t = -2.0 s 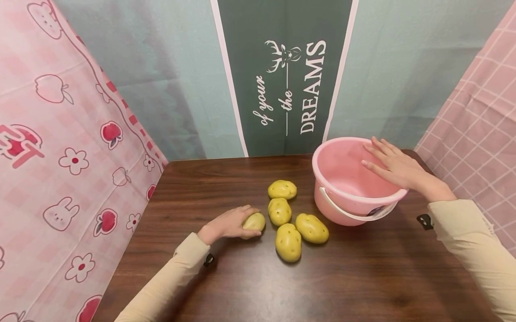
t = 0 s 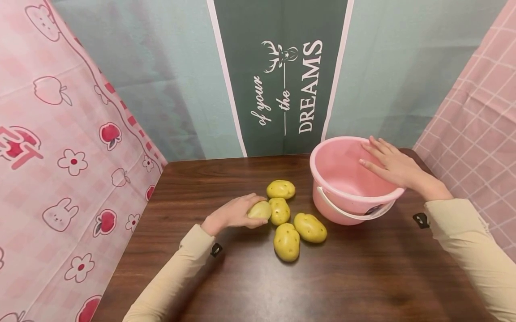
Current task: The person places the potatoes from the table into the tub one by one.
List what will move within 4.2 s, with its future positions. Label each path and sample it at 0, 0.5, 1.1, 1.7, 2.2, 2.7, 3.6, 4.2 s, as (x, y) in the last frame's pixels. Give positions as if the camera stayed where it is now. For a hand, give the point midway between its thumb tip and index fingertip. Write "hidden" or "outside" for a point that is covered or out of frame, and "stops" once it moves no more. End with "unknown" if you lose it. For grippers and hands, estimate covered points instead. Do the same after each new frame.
pale yellow potato: (259, 212) (260, 211) (262, 208) (266, 207) (269, 206) (271, 204) (275, 200) (278, 197)
left hand: (271, 213) (272, 211) (275, 210) (279, 207) (281, 206) (283, 204) (288, 200) (291, 197)

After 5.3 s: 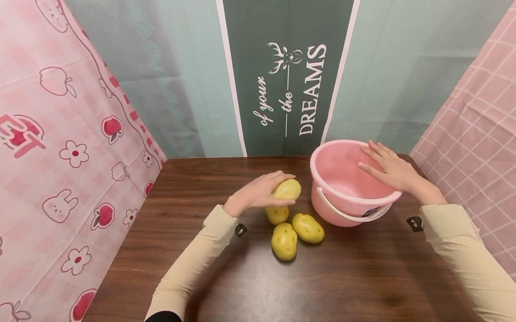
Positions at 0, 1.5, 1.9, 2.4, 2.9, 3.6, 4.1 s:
pale yellow potato: (287, 191) (300, 182) (304, 181) (308, 179) (310, 177) (318, 175) (324, 172)
left hand: (300, 191) (312, 182) (315, 181) (319, 180) (322, 177) (328, 175) (333, 172)

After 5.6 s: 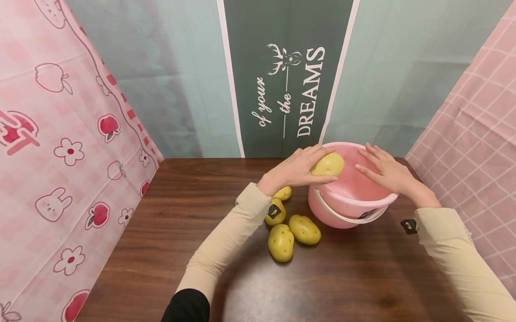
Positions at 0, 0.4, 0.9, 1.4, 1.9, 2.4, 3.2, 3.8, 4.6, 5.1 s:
pale yellow potato: (328, 165) (330, 164) (337, 162) (341, 184) stops
left hand: (343, 164) (345, 163) (350, 162) (353, 161) (328, 162) (312, 168) (299, 174) (292, 177) (290, 183) (289, 186)

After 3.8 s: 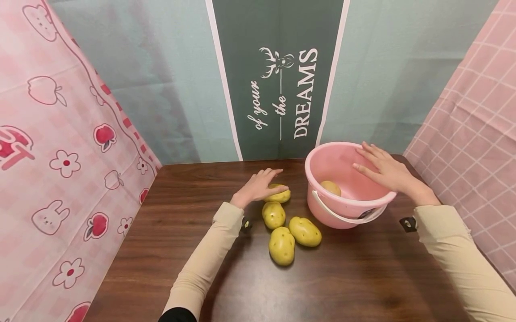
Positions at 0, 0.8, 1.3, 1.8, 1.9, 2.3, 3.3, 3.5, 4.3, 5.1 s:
left hand: (290, 179) (288, 185) (287, 188) stops

